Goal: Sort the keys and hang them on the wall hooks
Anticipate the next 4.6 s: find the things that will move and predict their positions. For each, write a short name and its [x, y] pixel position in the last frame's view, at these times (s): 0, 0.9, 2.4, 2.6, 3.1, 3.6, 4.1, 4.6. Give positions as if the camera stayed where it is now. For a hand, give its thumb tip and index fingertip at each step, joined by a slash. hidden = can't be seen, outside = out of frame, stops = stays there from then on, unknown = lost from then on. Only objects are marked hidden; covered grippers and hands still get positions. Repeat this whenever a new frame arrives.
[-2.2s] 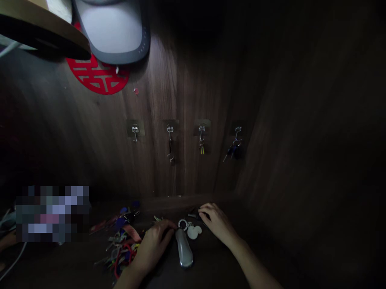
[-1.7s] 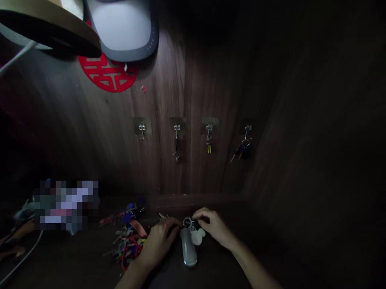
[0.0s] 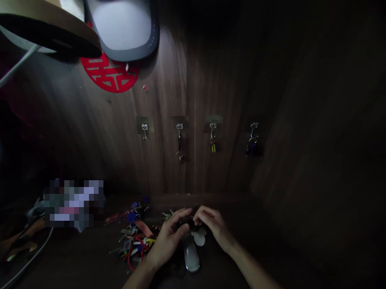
black-headed keys on a ring: [194, 224] [195, 205] [253, 149] [252, 151] stops
left hand: [189, 225]/[192, 210] [183, 227]/[189, 219] [186, 230]/[191, 231] [185, 230]/[191, 231] [185, 230]/[191, 231] [185, 230]/[192, 232] [179, 228]/[185, 226] [178, 228]/[186, 225]
right hand: [199, 212]/[196, 223] [202, 212]/[195, 199] [257, 152]/[251, 143] [255, 157]/[250, 147] [249, 169]/[245, 158] [230, 192]/[223, 182] [198, 220]/[188, 217] [197, 224]/[187, 223]

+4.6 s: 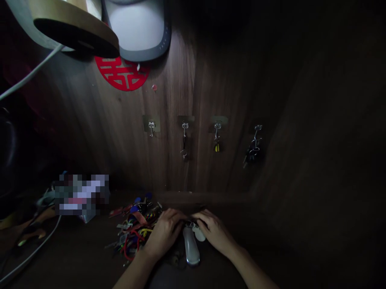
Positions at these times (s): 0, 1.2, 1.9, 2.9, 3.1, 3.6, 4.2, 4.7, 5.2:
silver key fob with Mickey Mouse charm: [191, 242] [191, 245] [193, 244] [190, 238] [190, 238] [208, 208] [257, 162] [254, 158] [253, 158]
left hand: [181, 223]/[189, 220] [185, 218]/[185, 225] [183, 212]/[183, 218] [182, 210]/[181, 215] [183, 211]/[183, 217] [187, 224]/[190, 226] stops
right hand: [198, 220]/[189, 218] [197, 219]/[188, 216] [193, 220]/[187, 222] [195, 215]/[189, 218] [191, 218]/[183, 220] [221, 198]/[213, 201] [270, 144]/[262, 146] [267, 140]/[262, 143] [273, 156]/[265, 156]

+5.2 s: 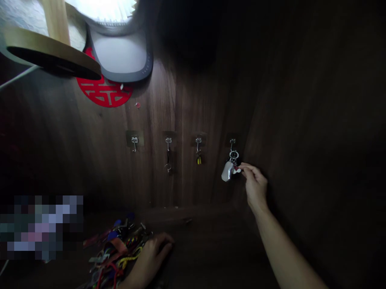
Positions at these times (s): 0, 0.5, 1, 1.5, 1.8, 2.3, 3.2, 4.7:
small dark key: [187, 221] [187, 221] [185, 224] [183, 227] [174, 231] [171, 235] [169, 234] [187, 198]
left hand: [171, 243]/[174, 247] [169, 244]/[173, 247] [169, 246]/[173, 247] [169, 246]/[173, 247] [165, 243]/[169, 230] [166, 235]/[167, 237] [166, 230]/[168, 231] [172, 238]/[172, 237]
right hand: [245, 167]/[239, 167] [221, 195]/[216, 196] [186, 222]/[181, 226] [185, 229]/[179, 232] [179, 231]/[175, 232] [180, 232]/[176, 231] [174, 232]/[168, 232] [198, 198]/[190, 196]

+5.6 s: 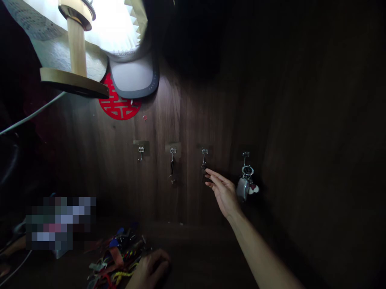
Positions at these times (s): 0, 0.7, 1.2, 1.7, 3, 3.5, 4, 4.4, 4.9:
dull metal keys on a ring: outside outside outside hidden [190, 252] [191, 259] [190, 258] [190, 253] [191, 254]
left hand: [168, 262]/[169, 269] [163, 252]/[164, 247] outside [170, 285]/[172, 284] [188, 249]/[189, 251] [190, 254]/[194, 264] [191, 251]/[191, 263] [186, 250]/[190, 237] [187, 252]/[188, 252]
right hand: [211, 175]/[207, 171] [198, 241]/[192, 238] [188, 260]/[183, 264] [187, 262]/[182, 264] [197, 245]/[194, 241] [197, 242]/[194, 235] [191, 249]/[194, 256] [194, 250]/[193, 255] [194, 247]/[193, 252]

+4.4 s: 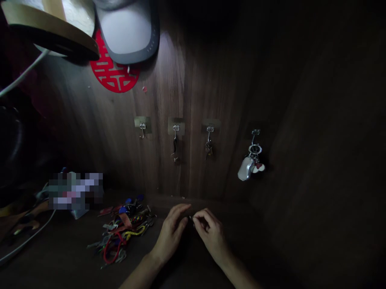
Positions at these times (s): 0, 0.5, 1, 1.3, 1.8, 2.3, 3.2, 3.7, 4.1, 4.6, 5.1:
dull metal keys on a ring: [191, 221] [192, 221] [193, 220] [192, 220] [192, 217] [211, 163] [207, 149] stops
small bunch of metal keys: [151, 217] [151, 217] [151, 217] [151, 217] [151, 217] [151, 217] [151, 217] [151, 217] [151, 217] [151, 217] [167, 219]
silver keys on a ring: hidden hidden hidden hidden hidden hidden hidden hidden hidden [166, 225] [179, 232]
left hand: [187, 218]/[191, 208] [188, 219]/[189, 219] [189, 219]/[190, 219] [188, 216]/[187, 221] [188, 217]/[190, 219] [191, 231]/[194, 232] [190, 233]/[194, 233] [189, 233]/[195, 233] [171, 217]/[173, 211] [190, 236]/[198, 233] [164, 214]/[162, 213]
right hand: [195, 218]/[194, 222] [194, 216]/[194, 220] [196, 215]/[195, 218] [201, 214]/[195, 214] [198, 215]/[192, 219] [222, 159]/[216, 160] [219, 159]/[215, 160] [204, 211]/[200, 216] [201, 217]/[198, 221] stops

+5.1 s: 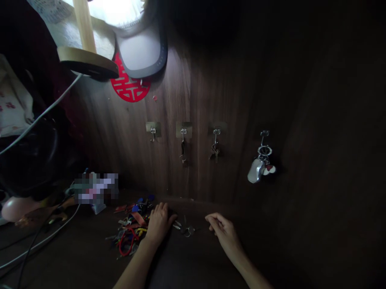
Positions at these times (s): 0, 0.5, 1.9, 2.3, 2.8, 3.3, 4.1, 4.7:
small bunch of metal keys: [175, 215] [190, 219] [202, 225] [200, 224] [204, 223] [217, 214] [214, 148] [215, 152]
left hand: [173, 214]/[171, 212] [187, 207]/[188, 214] [201, 227]/[201, 226] [203, 228]/[197, 225] [203, 223]/[200, 220] [200, 224]/[200, 228] [199, 227]/[201, 233] [198, 228]/[200, 233]
right hand: [208, 215]/[205, 221] [207, 217]/[203, 222] [208, 216]/[207, 215] [204, 223]/[200, 226] [208, 220]/[204, 216] [219, 210]/[216, 206] [218, 141]/[221, 137] [221, 159]/[224, 152]

